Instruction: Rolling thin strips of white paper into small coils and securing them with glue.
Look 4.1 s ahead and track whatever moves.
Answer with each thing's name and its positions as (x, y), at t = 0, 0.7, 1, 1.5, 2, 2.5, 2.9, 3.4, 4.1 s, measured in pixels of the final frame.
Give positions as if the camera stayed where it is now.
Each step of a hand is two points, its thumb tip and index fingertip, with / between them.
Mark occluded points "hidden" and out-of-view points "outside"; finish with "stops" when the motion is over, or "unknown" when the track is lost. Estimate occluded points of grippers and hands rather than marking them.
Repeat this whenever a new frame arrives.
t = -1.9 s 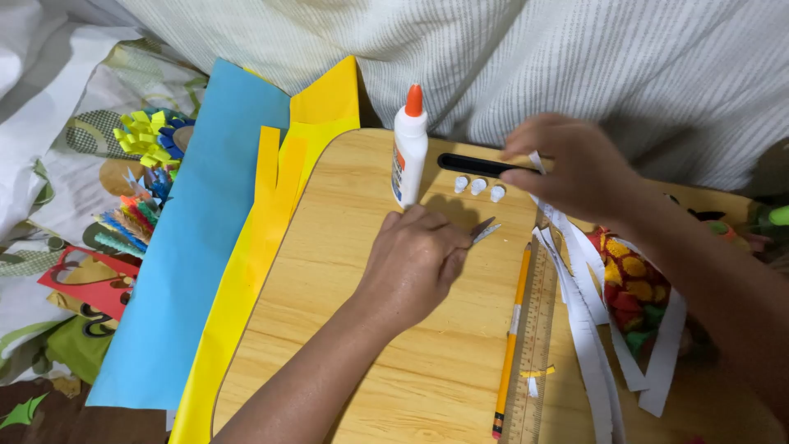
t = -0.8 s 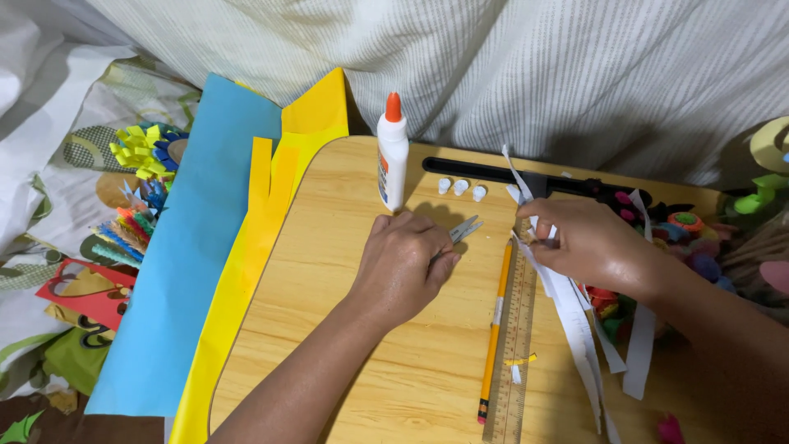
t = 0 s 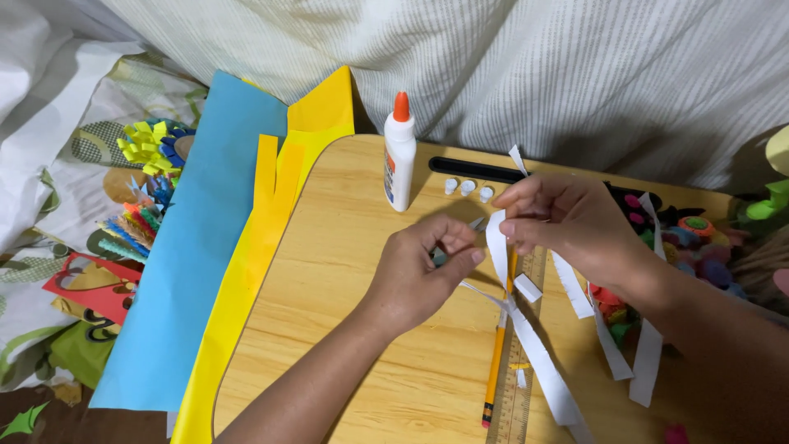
fringed white paper strip: (536, 349) (501, 310) (465, 293) (529, 281) (534, 275) (527, 295) (501, 274) (471, 249) (466, 267)
long tapered white paper strip: (499, 253) (509, 250) (512, 260) (493, 247) (503, 246) (515, 246) (571, 272) (604, 348) (604, 348)
left hand: (478, 253)/(474, 243) (463, 227)/(456, 236) (458, 226)/(455, 228) (495, 285)/(496, 268) (488, 262)/(486, 268) (494, 263)/(503, 266) (488, 251)/(483, 254) (444, 222)/(446, 224) (480, 284)/(486, 271)
right hand: (505, 230)/(498, 205) (518, 263)/(494, 227) (536, 275)/(507, 246) (525, 279)/(517, 258) (542, 265)/(525, 248) (546, 271)/(523, 250) (580, 284)/(570, 280) (485, 303)/(474, 290) (491, 285)/(484, 285)

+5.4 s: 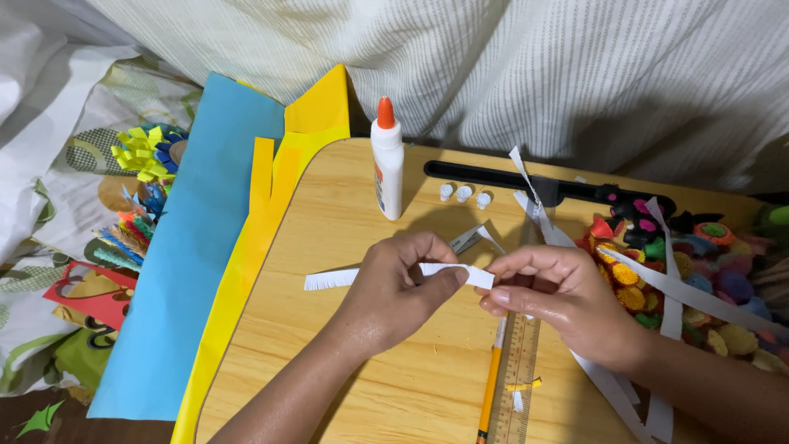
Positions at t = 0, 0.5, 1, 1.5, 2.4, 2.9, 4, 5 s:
fringed white paper strip: (429, 269) (434, 277) (434, 280) stops
left hand: (464, 272)/(456, 279) (483, 280)/(464, 291) (486, 282)/(462, 293) (486, 286)/(463, 293) (483, 281)/(467, 293) stops
right hand: (496, 299)/(485, 274) (501, 299)/(487, 279) (497, 302)/(485, 281) (494, 303)/(486, 287) (494, 298)/(483, 285) (493, 300)/(483, 288) (493, 296)/(486, 284) (490, 301)/(489, 293)

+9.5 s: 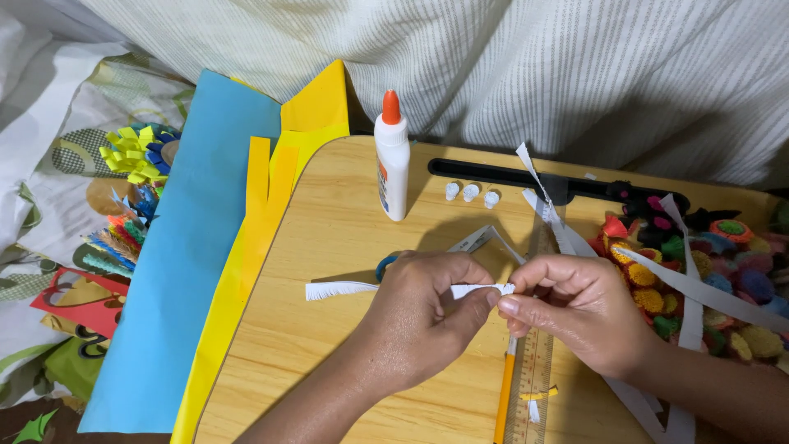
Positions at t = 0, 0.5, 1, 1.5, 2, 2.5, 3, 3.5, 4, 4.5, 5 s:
fringed white paper strip: (455, 291) (456, 291) (458, 293) (462, 295) (457, 285) (460, 286) (459, 287) (461, 290) (479, 296) (350, 315) (475, 289)
left hand: (497, 291)/(489, 308) (492, 295)/(483, 314) (493, 296)/(489, 315) (495, 305)/(491, 316) (494, 285)/(489, 298) (498, 282)/(499, 289) (496, 292)/(490, 299) (494, 294)/(494, 302) (496, 313)/(501, 280) (505, 299)/(510, 282) (491, 306)/(504, 266)
right hand: (505, 307)/(505, 305) (504, 307)/(509, 306) (502, 311)/(510, 307) (501, 318)/(512, 313) (508, 304)/(496, 302) (504, 300)/(495, 293) (506, 299)/(497, 292) (502, 303)/(502, 297) (501, 305)/(511, 308) (503, 308)/(506, 307) (511, 299)/(497, 285)

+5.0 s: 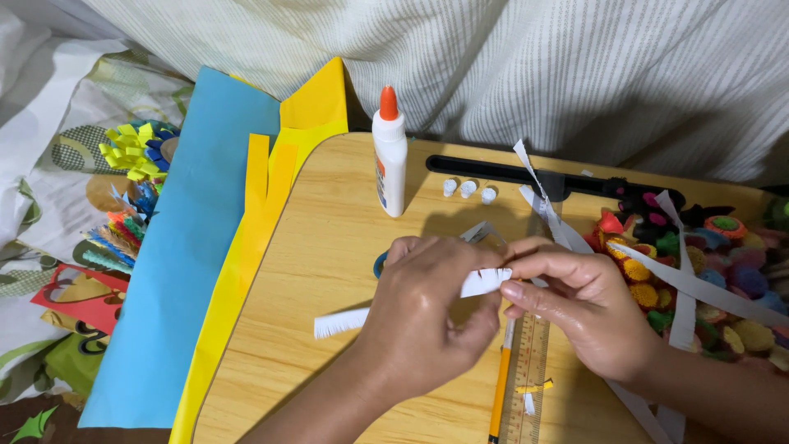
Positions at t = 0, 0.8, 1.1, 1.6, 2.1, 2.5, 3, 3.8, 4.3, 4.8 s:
fringed white paper strip: (472, 285) (467, 289) (465, 288) (464, 288) (465, 290) (462, 288) (465, 286) (481, 295) (354, 326) (354, 324)
left hand: (487, 301)/(500, 261) (492, 291)/(494, 264) (487, 294)/(484, 262) (484, 291)/(490, 264) (493, 296)/(495, 263) (487, 293)/(487, 257) (488, 293)/(488, 249) (490, 310)/(515, 272) (499, 288)/(506, 280) (507, 292)/(517, 262)
right hand: (508, 294)/(494, 281) (509, 292)/(500, 291) (508, 294)/(502, 289) (506, 296)/(505, 289) (508, 299)/(502, 290) (508, 306)/(505, 293) (507, 299)/(506, 289) (505, 303)/(510, 297) (501, 303)/(496, 293) (508, 294)/(491, 289)

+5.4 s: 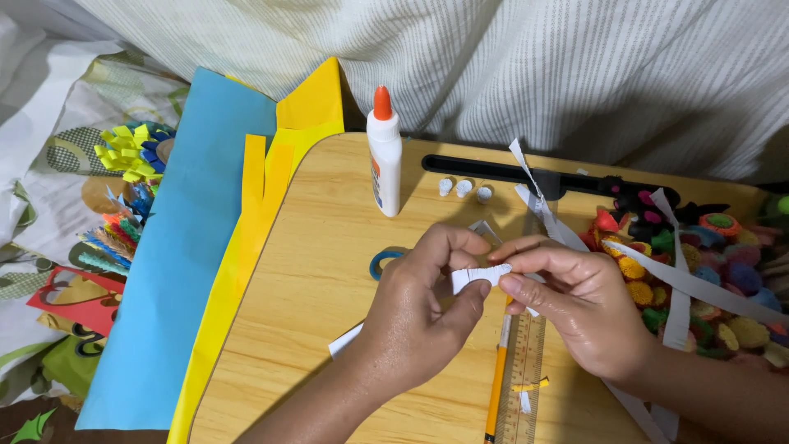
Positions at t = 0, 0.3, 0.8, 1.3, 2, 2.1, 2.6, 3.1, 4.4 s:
fringed white paper strip: (466, 279) (467, 281) (470, 285) (350, 321) (349, 321) (349, 321) (475, 280) (475, 284) (488, 288)
left hand: (483, 288)/(483, 258) (487, 289)/(487, 260) (488, 294)/(497, 266) (505, 293)/(510, 269) (496, 285)/(505, 262) (497, 287)/(507, 262) (481, 281)/(479, 250) (483, 291)/(481, 246) (491, 291)/(497, 270)
right hand: (508, 284)/(499, 278) (508, 287)/(501, 281) (504, 293)/(501, 286) (499, 295)/(498, 288) (501, 292)/(482, 289) (499, 294)/(483, 291) (502, 293)/(494, 282) (502, 297)/(495, 288) (506, 292)/(492, 296)

